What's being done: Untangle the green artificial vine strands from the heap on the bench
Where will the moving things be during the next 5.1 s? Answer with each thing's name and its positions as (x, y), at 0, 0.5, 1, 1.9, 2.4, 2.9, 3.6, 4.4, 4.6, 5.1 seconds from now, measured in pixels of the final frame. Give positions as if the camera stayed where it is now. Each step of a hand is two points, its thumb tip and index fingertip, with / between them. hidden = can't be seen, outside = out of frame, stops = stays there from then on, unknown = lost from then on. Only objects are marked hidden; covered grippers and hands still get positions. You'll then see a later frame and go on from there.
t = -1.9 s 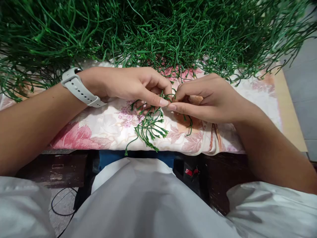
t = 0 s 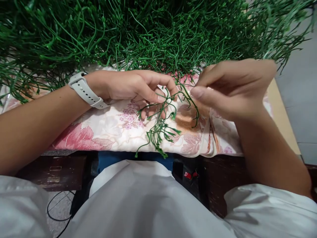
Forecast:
branched green artificial vine sprig: (163, 119) (168, 115) (166, 117) (158, 120) (163, 103) (157, 115) (156, 129) (155, 133) (143, 132) (150, 128)
thin green vine strand: hidden hidden hidden hidden (190, 107) (184, 119) (204, 132) (204, 142) (215, 135) (221, 104)
left hand: (166, 104)/(177, 102) (177, 87)/(178, 84) (167, 103)/(180, 93) (170, 107)/(165, 104) (174, 100)/(173, 94) (180, 115)/(166, 111) (172, 135)/(152, 131) (167, 150)/(147, 132) (150, 160)/(136, 133) (169, 149)/(148, 125)
right hand: (183, 96)/(200, 98) (168, 100)/(168, 94) (166, 105)/(170, 101) (169, 112)/(176, 113) (179, 103)/(181, 100) (179, 109)/(183, 111) (175, 129)/(186, 135) (179, 139)/(194, 141) (191, 147)/(203, 149) (192, 119)/(192, 118)

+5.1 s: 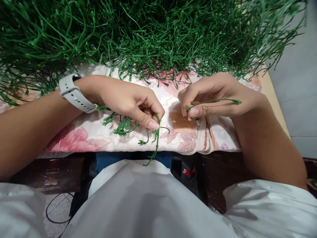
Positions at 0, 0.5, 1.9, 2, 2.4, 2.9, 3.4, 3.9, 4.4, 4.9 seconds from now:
branched green artificial vine sprig: (145, 127) (142, 121) (149, 101) (151, 103) (150, 110) (151, 108) (138, 126) (145, 118) (152, 114) (149, 122)
thin green vine strand: (215, 101) (222, 50) hidden hidden hidden hidden hidden hidden hidden hidden
thin green vine strand: hidden hidden hidden hidden (182, 98) (199, 69) (206, 91) hidden hidden hidden
thin green vine strand: hidden hidden hidden hidden hidden hidden hidden hidden (184, 88) (192, 102)
left hand: (163, 148)/(143, 124) (167, 135)/(150, 130) (178, 93)/(168, 95) unknown
right hand: (188, 117)/(187, 115) (192, 58)/(200, 61) (166, 102)/(165, 94) (164, 103)/(163, 96) (166, 107)/(170, 107) (182, 96)/(184, 87) (193, 112)/(203, 108) (200, 57)/(211, 31) (164, 102)/(168, 102) (168, 121)/(169, 122)

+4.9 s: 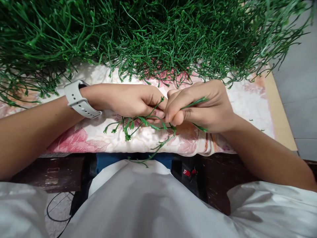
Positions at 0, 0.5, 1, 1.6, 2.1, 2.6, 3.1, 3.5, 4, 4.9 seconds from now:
branched green artificial vine sprig: (149, 124) (147, 124) (149, 120) (155, 118) (169, 118) (158, 119) (159, 125) (161, 122) (159, 122) (142, 132)
thin green vine strand: (192, 104) (206, 84) hidden hidden hidden hidden hidden hidden hidden hidden
thin green vine strand: hidden hidden hidden hidden (198, 93) (194, 104) (185, 100) hidden hidden hidden
left hand: (161, 122)/(151, 126) (166, 126)/(147, 126) (171, 110)/(170, 112) (173, 110)/(163, 103) (162, 119)/(171, 103) (160, 117)/(164, 113) (155, 123)/(152, 126) (162, 121)/(173, 116) (168, 125)/(174, 117) (160, 133)/(148, 137)
right hand: (167, 124)/(169, 125) (182, 107)/(180, 109) (213, 52)/(222, 9) (160, 114)/(154, 109) (172, 112)/(172, 114) (170, 125)/(171, 120) (181, 112)/(185, 110) (257, 4)/outside (173, 142)/(160, 106) (182, 123)/(182, 125)

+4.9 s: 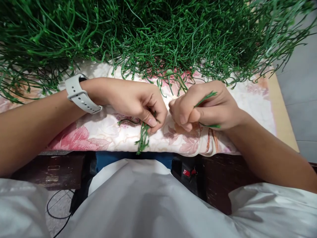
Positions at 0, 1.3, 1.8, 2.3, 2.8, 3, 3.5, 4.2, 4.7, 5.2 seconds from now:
branched green artificial vine sprig: (145, 131) (158, 107) (170, 125) (171, 122) (190, 115) (194, 110) (188, 113) (189, 100) (187, 92) (180, 92)
thin green vine strand: hidden hidden (211, 98) (197, 105) (215, 81) (208, 83) hidden hidden hidden hidden
left hand: (162, 132)/(150, 136) (179, 114)/(168, 116) (169, 125)/(166, 122) (183, 115)/(169, 116) (193, 115)/(146, 115) (198, 114)/(146, 108) (191, 119)/(143, 116) (193, 106)/(144, 113) (192, 107)/(144, 115) (196, 99)/(145, 109)
right hand: (187, 122)/(186, 125) (169, 112)/(162, 103) (181, 114)/(184, 117) (177, 115)/(177, 119) (186, 102)/(194, 95) (186, 102)/(191, 96) (223, 39)/(240, 19) (198, 88)/(194, 93) (194, 77)/(189, 64) (192, 90)/(190, 78)

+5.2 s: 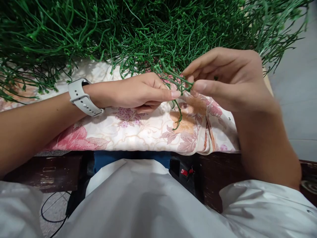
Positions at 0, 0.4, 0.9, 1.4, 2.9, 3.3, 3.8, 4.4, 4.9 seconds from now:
branched green artificial vine sprig: (178, 91) (176, 96) (179, 108) (178, 104) (179, 109) (177, 108) (174, 126) (169, 115) (171, 102)
thin green vine strand: hidden hidden hidden hidden (187, 97) (186, 92) (185, 112) (233, 83) hidden
left hand: (194, 98)/(144, 108) (190, 105)/(145, 111) (185, 115)/(141, 118) (193, 108)/(141, 114) (196, 106)/(139, 107) (195, 101)/(142, 106) (194, 135)/(141, 119) (174, 124)/(128, 114) (164, 135)/(125, 107)
right hand: (190, 89)/(188, 78) (184, 94)/(187, 89) (231, 35)/(234, 39) unknown

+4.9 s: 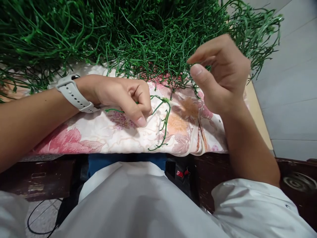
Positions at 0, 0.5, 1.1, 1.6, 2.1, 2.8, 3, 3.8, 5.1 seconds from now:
branched green artificial vine sprig: (163, 106) (175, 104) outside outside hidden hidden hidden hidden hidden
left hand: (157, 137)/(120, 111) (150, 134)/(126, 122) (161, 121)/(174, 112) (159, 123)/(163, 123) (154, 124)/(155, 128) (151, 109)/(153, 109) unknown
right hand: (192, 69)/(188, 69) (171, 108)/(176, 110) outside/(302, 47) outside outside/(309, 20) (188, 75)/(184, 86) (193, 72)/(191, 85) (179, 77)/(170, 82) (174, 78)/(164, 86)

